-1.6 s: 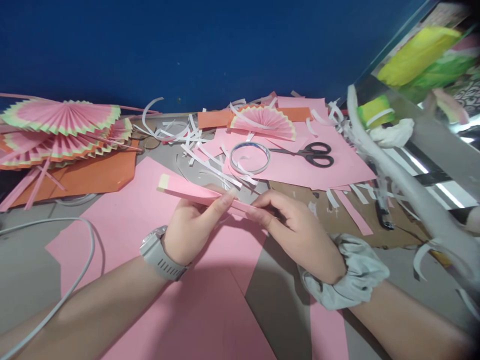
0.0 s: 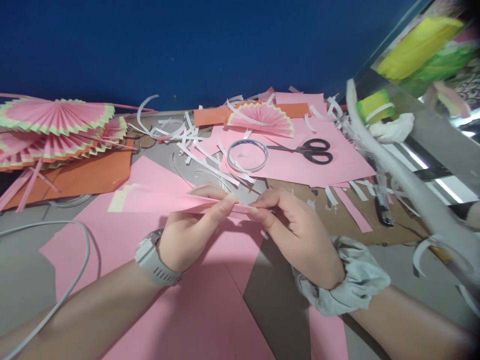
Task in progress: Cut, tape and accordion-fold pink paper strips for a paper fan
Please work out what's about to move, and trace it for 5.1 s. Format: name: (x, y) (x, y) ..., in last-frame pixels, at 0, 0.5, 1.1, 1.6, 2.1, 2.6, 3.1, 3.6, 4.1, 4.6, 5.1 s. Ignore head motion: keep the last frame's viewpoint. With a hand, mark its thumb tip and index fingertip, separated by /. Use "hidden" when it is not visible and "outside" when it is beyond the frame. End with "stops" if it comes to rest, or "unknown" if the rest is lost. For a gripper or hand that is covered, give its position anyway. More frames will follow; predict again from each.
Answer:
pleated pink paper strip with yellow edges: (187, 203) (187, 213) (181, 213) (204, 194) (208, 190) (210, 191) (213, 191) (188, 206) (171, 225) (191, 205) (185, 209)
left hand: (233, 197)/(232, 212) (246, 211)/(242, 210) (236, 202)/(234, 217) (229, 191)/(232, 193) (204, 174)/(221, 181) (238, 198)/(246, 201) (227, 185)/(243, 200) (236, 204)/(238, 230) (248, 218)/(245, 247) (225, 194)/(225, 220) (219, 193)/(223, 216)
right hand: (253, 209)/(255, 215) (248, 214)/(251, 211) (251, 210)/(254, 216) (256, 205)/(262, 222) (251, 203)/(262, 220) (245, 212)/(249, 225) (248, 204)/(240, 216) (241, 224)/(252, 238) (245, 220)/(249, 240) (248, 210)/(261, 233) (254, 211)/(265, 228)

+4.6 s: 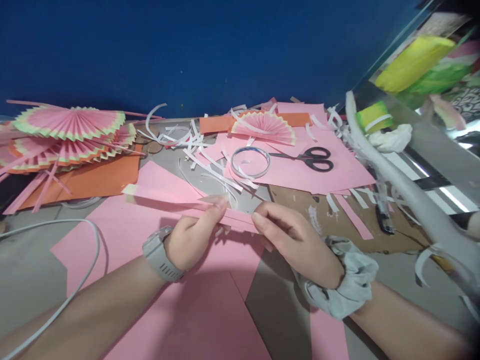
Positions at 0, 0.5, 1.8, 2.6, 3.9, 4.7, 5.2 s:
pleated pink paper strip with yellow edges: (197, 208) (191, 212) (224, 200) (229, 213) (252, 239) (261, 250) (262, 252)
left hand: (230, 198)/(229, 223) (224, 197)/(228, 219) (243, 204)/(243, 208) (235, 198)/(234, 204) (241, 209)/(245, 210) (240, 206)/(241, 223) (242, 205)/(247, 217)
right hand: (251, 214)/(263, 236) (257, 215)/(267, 232) (246, 215)/(246, 224) (244, 222)/(248, 240) (243, 225)/(250, 244) (240, 226)/(248, 245) (244, 224)/(258, 248)

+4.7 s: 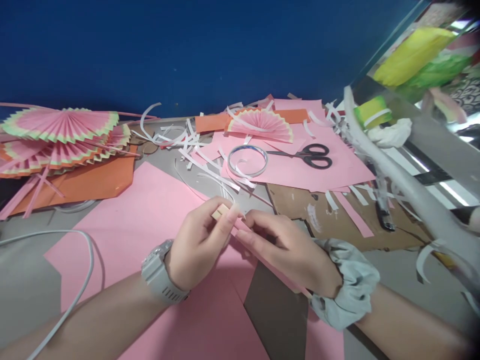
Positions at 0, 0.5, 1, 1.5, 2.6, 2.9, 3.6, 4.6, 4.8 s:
pleated pink paper strip with yellow edges: (259, 252) (260, 255) (260, 254) (263, 253) (262, 254) (231, 220) (221, 209) (228, 200) (225, 199)
left hand: (237, 208)/(238, 224) (238, 206)/(244, 219) (236, 201)/(239, 215) (254, 225)/(248, 235) (227, 199)/(219, 236) (203, 176)/(196, 209) (184, 164)/(184, 186) (232, 196)/(235, 213) (233, 198)/(230, 217)
right hand: (237, 228)/(245, 247) (241, 225)/(256, 250) (244, 228)/(254, 249) (243, 227)/(254, 249) (238, 232)/(250, 252) (244, 223)/(243, 241) (246, 224)/(253, 242) (243, 220)/(230, 222) (246, 217)/(236, 216)

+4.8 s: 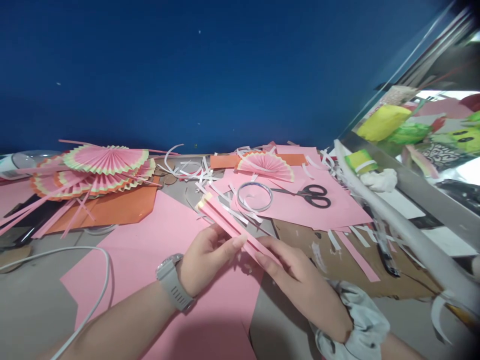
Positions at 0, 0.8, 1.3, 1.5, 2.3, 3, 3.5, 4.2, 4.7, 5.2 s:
pleated pink paper strip with yellow edges: (238, 233) (253, 275) (261, 272) (260, 271) (261, 249) (272, 256) (270, 265) (268, 265) (258, 274) (255, 283)
left hand: (247, 234)/(242, 251) (260, 263)/(256, 282) (257, 256)/(251, 282) (254, 251)/(250, 276) (263, 262)/(259, 265) (266, 266)/(263, 275) (267, 263)/(268, 281) (263, 257)/(260, 284) (260, 260)/(256, 265) (258, 268)/(251, 265)
right hand: (257, 252)/(247, 250) (256, 262)/(260, 274) (260, 263)/(245, 247) (261, 263)/(244, 243) (258, 254)/(249, 237) (269, 246)/(255, 239) (277, 253)/(266, 246) (269, 244)/(269, 243) (263, 253)/(262, 237) (274, 237)/(281, 252)

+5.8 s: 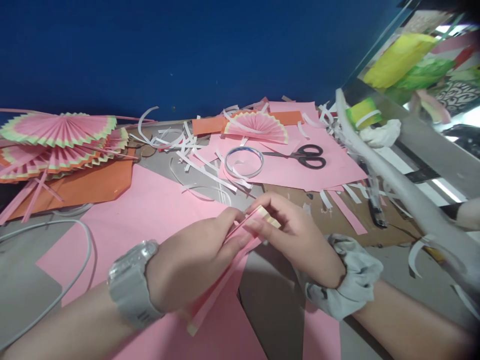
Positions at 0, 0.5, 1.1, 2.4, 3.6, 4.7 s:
pleated pink paper strip with yellow edges: (229, 260) (228, 248) (227, 244) (214, 258) (226, 239) (238, 222)
left hand: (248, 229)/(241, 239) (248, 227)/(239, 245) (245, 228)/(231, 246) (245, 225)/(226, 246) (238, 217)/(225, 239) (234, 211)/(226, 229)
right hand: (247, 217)/(250, 218) (249, 218)/(248, 224) (248, 222)/(254, 232) (247, 218)/(261, 236) (258, 202)/(264, 212) (279, 181)/(279, 190)

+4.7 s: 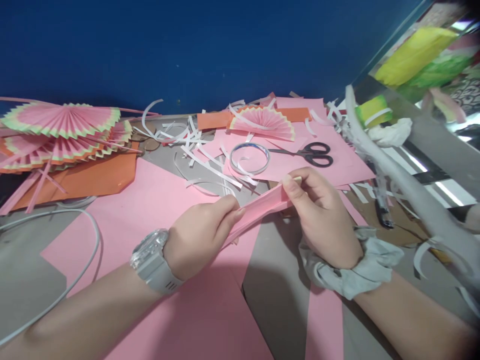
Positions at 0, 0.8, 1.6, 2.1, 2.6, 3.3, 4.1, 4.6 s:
pleated pink paper strip with yellow edges: (244, 218) (267, 194) (270, 193) (271, 189) (269, 188) (257, 205) (258, 205) (257, 213)
left hand: (240, 207)/(232, 225) (236, 204)/(231, 212) (231, 205)/(231, 212) (233, 201)/(236, 207) (224, 190)/(226, 200) (247, 213)/(252, 214) (247, 217)/(251, 219) (246, 219)/(248, 223)
right hand: (288, 177)/(286, 187) (316, 160)/(312, 167) unknown

